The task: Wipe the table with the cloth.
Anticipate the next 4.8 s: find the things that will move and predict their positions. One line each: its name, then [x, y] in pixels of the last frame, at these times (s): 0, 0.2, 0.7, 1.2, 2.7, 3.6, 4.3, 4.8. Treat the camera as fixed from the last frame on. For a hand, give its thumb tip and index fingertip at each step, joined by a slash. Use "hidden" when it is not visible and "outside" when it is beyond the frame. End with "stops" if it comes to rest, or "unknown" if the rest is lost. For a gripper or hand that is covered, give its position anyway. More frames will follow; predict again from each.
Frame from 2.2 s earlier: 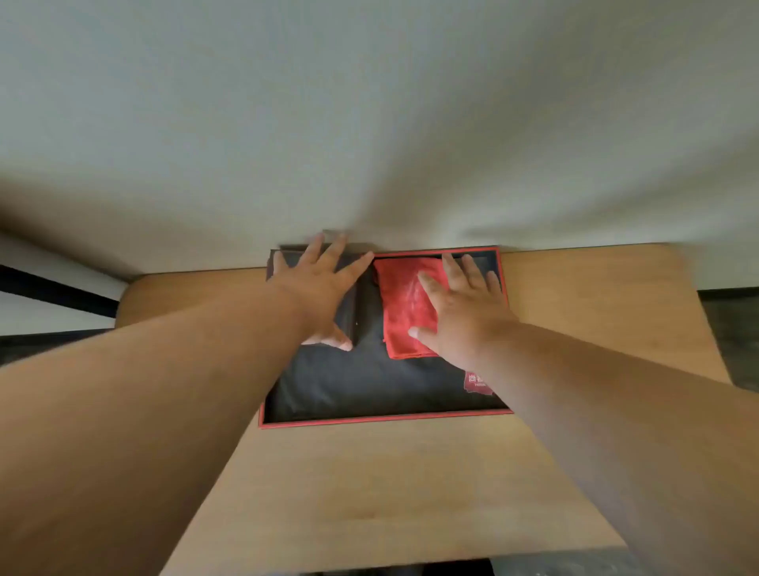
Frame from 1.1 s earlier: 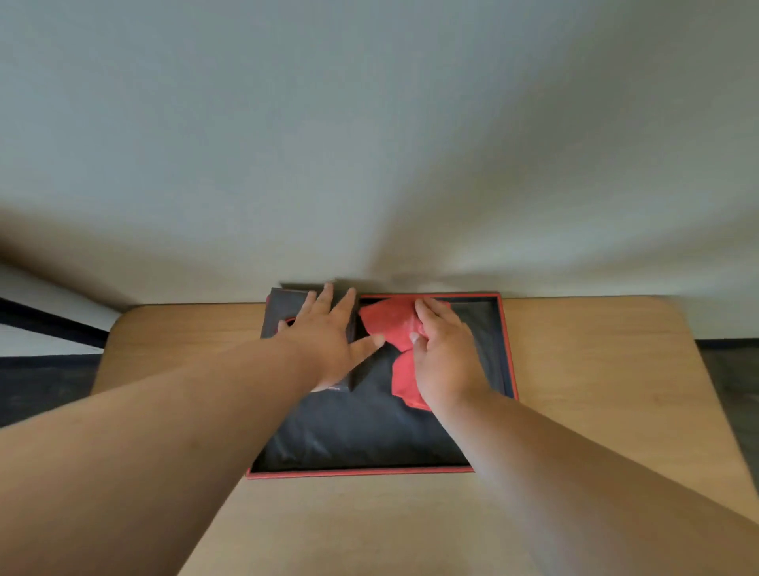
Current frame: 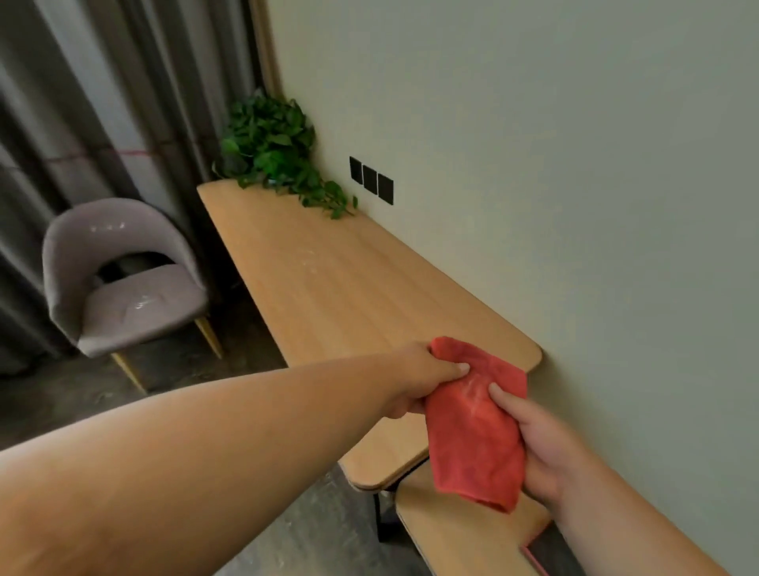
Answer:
red cloth: [476, 425] [343, 377] [262, 315] [303, 288] [317, 265] [273, 232] [283, 257] [305, 287]
left hand: [471, 365]/[467, 359] [336, 328]/[338, 325] [254, 278]/[258, 277] [265, 272]/[255, 266] [268, 257]/[262, 247] [270, 266]/[263, 257] [265, 255]/[255, 241] [267, 258]/[258, 243]
right hand: [483, 390]/[463, 392] [344, 346]/[334, 356] [266, 289]/[262, 303] [309, 275]/[308, 277] [311, 254]/[334, 254] [262, 230]/[265, 221] [277, 258]/[272, 255] [298, 286]/[299, 284]

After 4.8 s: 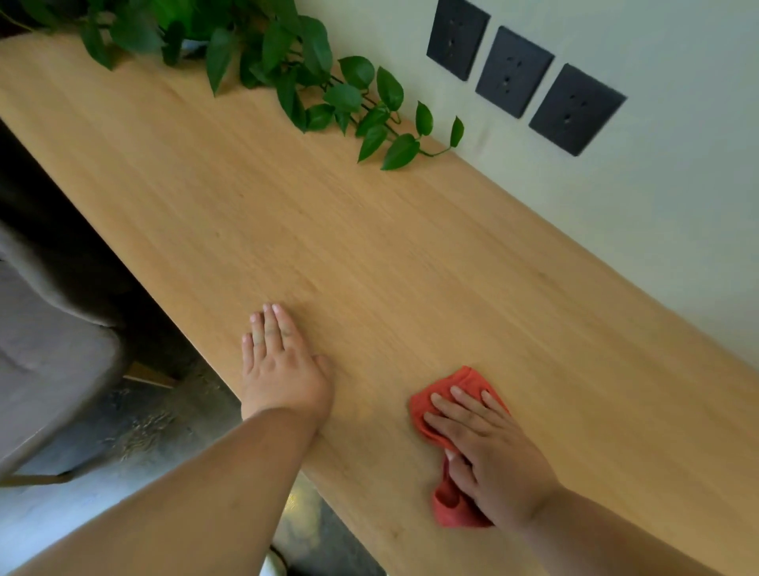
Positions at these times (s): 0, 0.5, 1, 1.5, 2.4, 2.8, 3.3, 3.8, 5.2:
red cloth: [458, 442] [461, 437] [391, 377] [284, 254] [331, 336] [432, 469] [536, 485] [465, 512] [267, 227]
left hand: [309, 347]/[268, 303] [310, 349]/[272, 304] [299, 349]/[271, 302] [194, 295]/[171, 260] [292, 389]/[318, 328] [384, 546]/[424, 468] [514, 458]/[520, 484] [413, 465]/[437, 432] [287, 362]/[237, 268]
right hand: [446, 449]/[425, 418] [458, 437]/[458, 400] [331, 422]/[382, 364] [225, 281]/[280, 235] [275, 397]/[302, 324] [385, 514]/[406, 445] [620, 451]/[524, 421] [499, 504]/[481, 485] [234, 250]/[245, 216]

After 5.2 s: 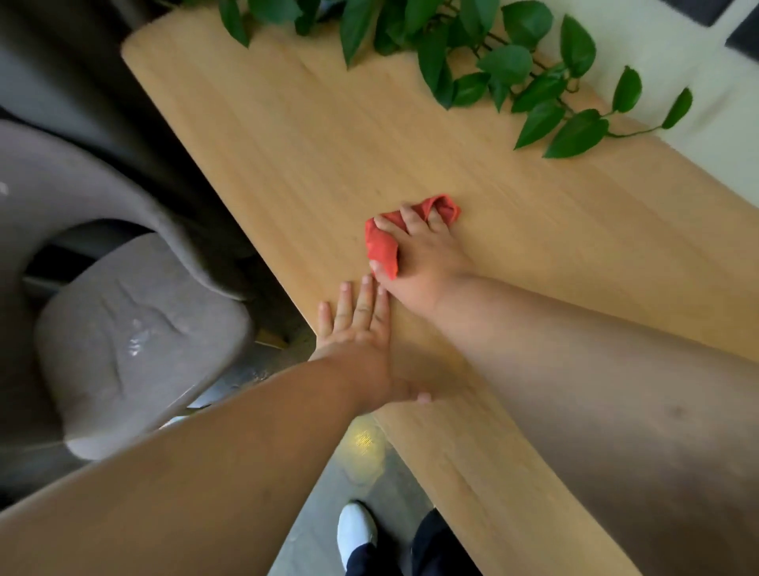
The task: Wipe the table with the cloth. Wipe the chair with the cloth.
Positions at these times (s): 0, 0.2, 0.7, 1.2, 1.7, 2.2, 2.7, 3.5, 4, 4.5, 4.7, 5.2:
red cloth: [406, 233] [380, 210] [375, 275] [523, 522] outside [560, 351] [526, 303] [411, 448] [35, 419] [114, 324] [140, 319] [106, 316]
left hand: [429, 396]/[377, 283] [426, 394]/[388, 286] [417, 433]/[435, 373] [428, 455]/[441, 390] [442, 472]/[464, 401] [472, 522]/[466, 402] [472, 521]/[465, 404] [407, 540]/[378, 414] outside [89, 385]/[67, 367] [108, 364]/[87, 350] [92, 348]/[82, 332]
right hand: [372, 261]/[381, 218] [348, 234]/[354, 197] [357, 312]/[344, 264] [486, 575]/[486, 477] outside [502, 384]/[529, 316] [483, 337]/[496, 280] [388, 400]/[391, 436] [1, 405]/[23, 404] [87, 325]/[117, 331] [114, 322]/[133, 320] [88, 326]/[90, 317]

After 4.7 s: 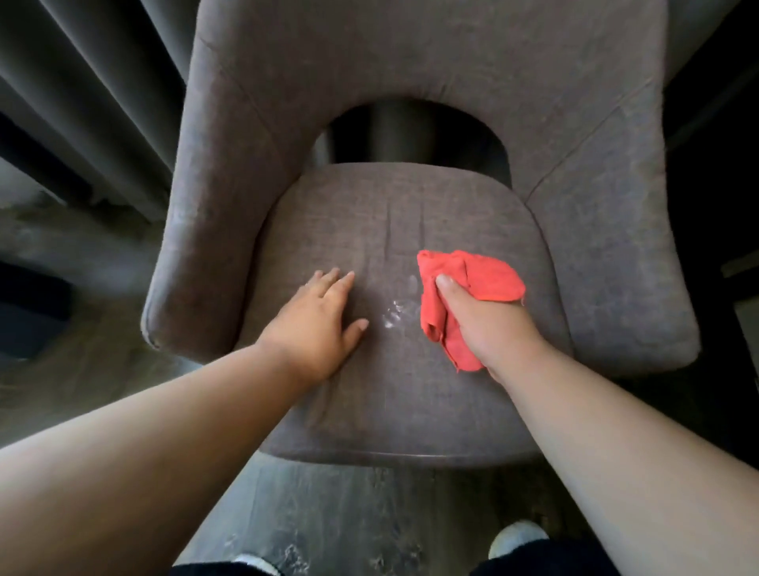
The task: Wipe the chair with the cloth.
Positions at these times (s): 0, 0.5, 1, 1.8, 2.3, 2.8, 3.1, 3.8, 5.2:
red cloth: [465, 299] [403, 247] [389, 297] [416, 251] [382, 312] [380, 333] [395, 231] [391, 428] [416, 415]
left hand: [362, 319]/[346, 270] [344, 268]/[345, 236] [346, 261]/[347, 228] [346, 263]/[349, 230] [346, 263]/[348, 230] [345, 263]/[347, 229] [346, 261]/[347, 228] [346, 262]/[347, 229] [318, 258]/[326, 220]
right hand: [438, 277]/[442, 286] [378, 243]/[378, 229] [358, 330]/[364, 279] [411, 281]/[393, 245] [366, 349]/[359, 309] [378, 363]/[353, 330] [374, 258]/[375, 215] [397, 429]/[357, 425] [422, 416]/[390, 412]

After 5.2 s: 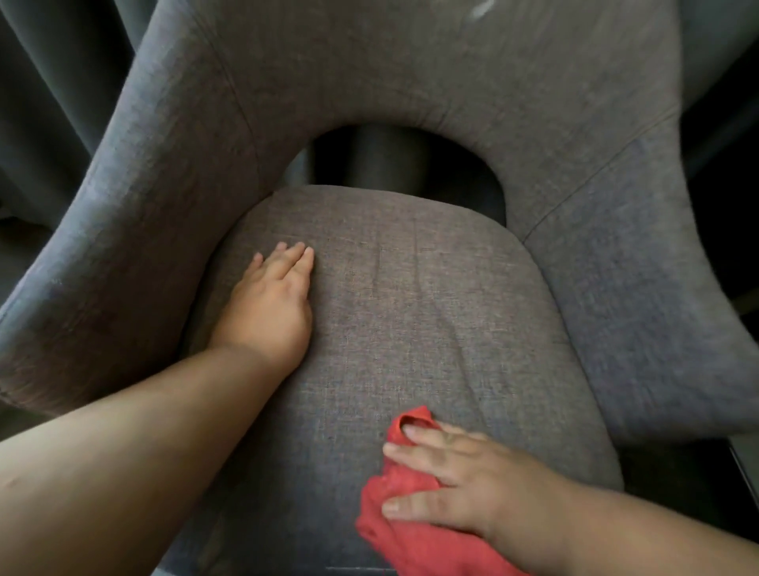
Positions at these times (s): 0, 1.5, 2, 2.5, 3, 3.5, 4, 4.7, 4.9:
red cloth: [421, 505] hidden hidden hidden outside outside [515, 27] outside outside

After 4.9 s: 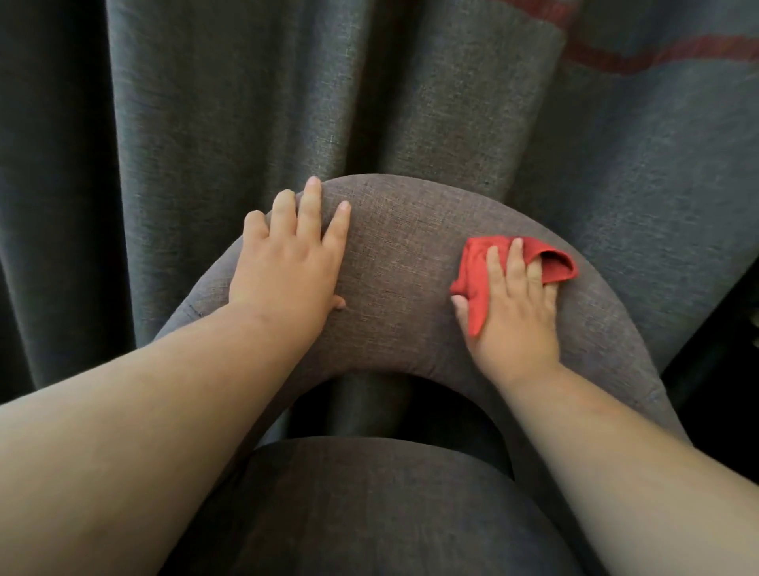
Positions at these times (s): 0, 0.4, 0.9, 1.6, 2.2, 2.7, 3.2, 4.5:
red cloth: [504, 273] [412, 262] [446, 271] [477, 302] [345, 440] [405, 447] [454, 476] hidden
left hand: [344, 294]/[344, 194] [349, 294]/[342, 196] [352, 299]/[351, 201] [349, 303]/[349, 201] [376, 367]/[413, 304] [334, 564]/[336, 426] [333, 563]/[322, 430] outside
right hand: [460, 304]/[492, 251] [357, 295]/[371, 244] [386, 290]/[412, 244] [463, 331]/[442, 298] [296, 463]/[314, 416] [381, 456]/[379, 445] [442, 446]/[447, 454] outside

